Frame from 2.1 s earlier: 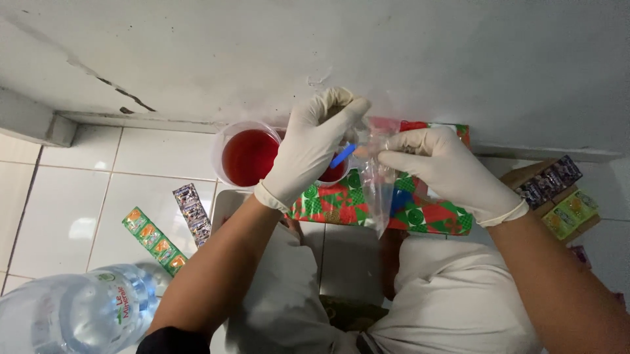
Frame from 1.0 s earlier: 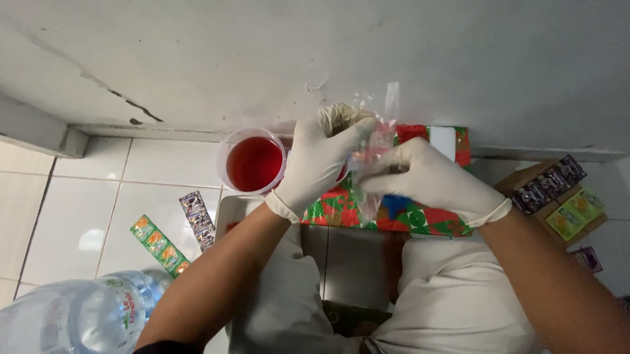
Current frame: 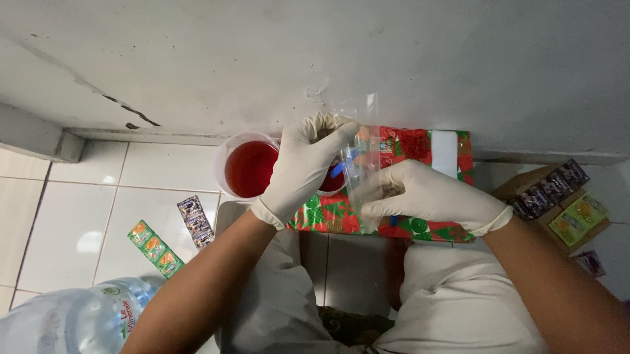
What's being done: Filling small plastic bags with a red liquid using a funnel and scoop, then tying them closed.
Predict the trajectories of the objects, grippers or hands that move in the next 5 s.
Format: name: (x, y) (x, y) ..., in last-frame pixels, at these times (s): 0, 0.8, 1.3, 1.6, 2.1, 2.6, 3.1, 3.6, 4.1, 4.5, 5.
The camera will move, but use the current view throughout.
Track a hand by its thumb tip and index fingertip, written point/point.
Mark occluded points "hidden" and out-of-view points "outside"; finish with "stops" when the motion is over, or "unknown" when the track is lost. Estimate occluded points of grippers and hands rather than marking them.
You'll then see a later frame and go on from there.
clear plastic bag: (362, 159) (369, 178) (365, 167) (365, 166) (370, 169) (365, 161) (366, 151) (363, 168) (362, 193) (366, 196) (366, 190)
left hand: (356, 127)/(350, 139) (372, 150)/(365, 151) (363, 142)/(362, 138) (364, 147)/(365, 146) (362, 148)/(363, 148) (361, 148)/(360, 148) (359, 148)/(358, 148) (370, 159)/(365, 160) (373, 175)/(368, 174) (377, 181)/(371, 178) (375, 174)/(376, 172)
right hand: (365, 210)/(357, 203) (383, 147)/(375, 139) (387, 157)/(370, 139) (382, 146)/(374, 136) (386, 143)/(381, 140) (383, 143)/(377, 136) (383, 147)/(383, 138) (366, 167)/(369, 139) (379, 159)/(376, 152) (386, 147)/(381, 145) (394, 132)/(388, 140)

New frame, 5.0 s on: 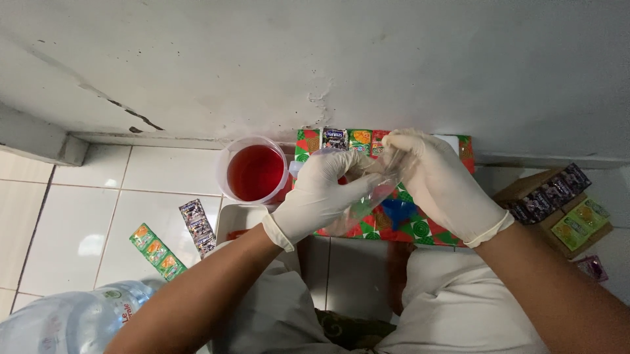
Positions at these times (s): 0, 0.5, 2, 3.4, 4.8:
clear plastic bag: (368, 195) (361, 181) (388, 153) (364, 158) (379, 170)
left hand: (377, 178)/(378, 176) (370, 159)/(366, 158) (343, 179)/(348, 175) (306, 145)/(313, 154) (366, 178)/(356, 169)
right hand: (396, 136)/(390, 144) (380, 151)/(375, 150) (426, 131)/(420, 141) (427, 163)/(414, 157) (401, 173)/(393, 168)

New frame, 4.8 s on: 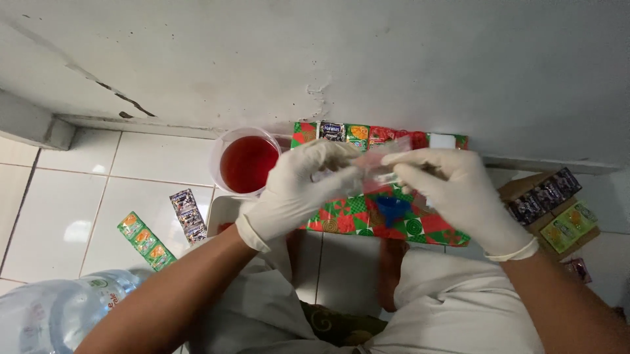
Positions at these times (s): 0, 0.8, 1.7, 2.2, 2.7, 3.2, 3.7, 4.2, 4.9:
clear plastic bag: (377, 165) (369, 171) (371, 166) (370, 168) (372, 172) (369, 174) (368, 191) (361, 223) (376, 218)
blue funnel: (392, 208) (392, 208) (392, 208) (392, 208) (392, 208) (392, 208) (392, 208) (387, 205) (415, 150)
left hand: (364, 174)/(354, 164) (366, 168)/(364, 160) (363, 165)/(360, 158) (364, 166)/(362, 159) (366, 171)/(363, 166) (360, 171)/(356, 168) (357, 191)/(353, 189) (364, 227)/(363, 223) (368, 218)/(365, 210)
right hand: (400, 169)/(391, 164) (395, 173)/(384, 167) (392, 166)/(387, 158) (397, 173)/(381, 161) (389, 171)/(386, 164) (396, 171)/(387, 165) (395, 170)/(390, 183) (387, 220)/(389, 204) (435, 161)/(432, 153)

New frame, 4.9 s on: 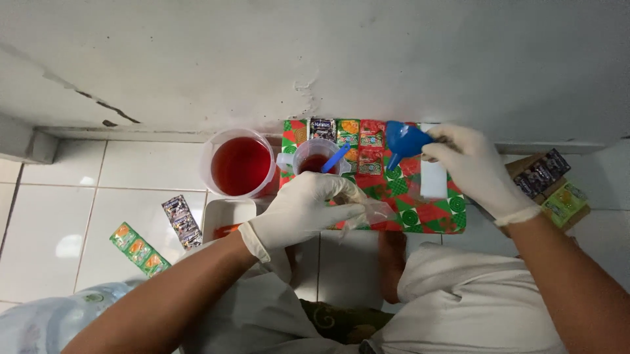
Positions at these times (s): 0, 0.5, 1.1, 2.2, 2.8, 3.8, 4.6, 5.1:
clear plastic bag: (368, 212) (364, 202) (361, 203) (345, 214) (340, 220) (336, 213) (327, 212) (314, 202)
blue funnel: (404, 142) (406, 165) (402, 159) (390, 162) (381, 162) (382, 157) (359, 155) (318, 138)
left hand: (359, 214)/(356, 205) (355, 202)/(358, 200) (354, 203)/(356, 195) (351, 182)/(354, 191) (371, 198)/(359, 189) (363, 189)/(357, 193) (357, 186)/(341, 192) (316, 173)/(323, 164)
right hand: (425, 151)/(421, 143) (439, 178)/(429, 160) (430, 179)/(423, 164) (412, 189)/(406, 171) (392, 184)/(394, 173) (395, 176)/(395, 168) (378, 176)/(372, 169) (354, 173)/(342, 125)

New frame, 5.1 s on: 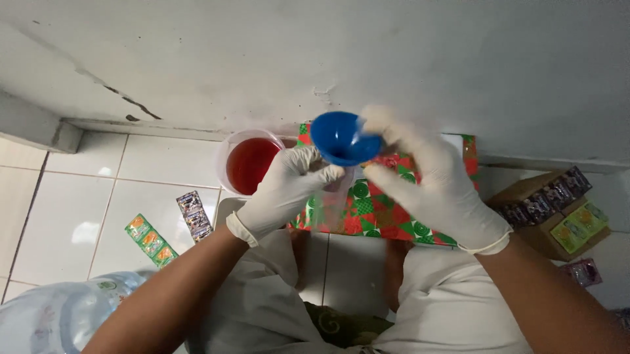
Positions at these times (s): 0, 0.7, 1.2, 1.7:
clear plastic bag: (333, 202) (293, 172) (294, 169) (287, 168)
blue funnel: (345, 139) (264, 109) (273, 108) (270, 107)
left hand: (337, 174)/(344, 166) (288, 126)/(283, 127) (295, 137)/(293, 139) (292, 133)/(289, 126)
right hand: (375, 176)/(367, 128) (352, 166)/(347, 154) (341, 170)/(336, 169) (349, 173)/(341, 176)

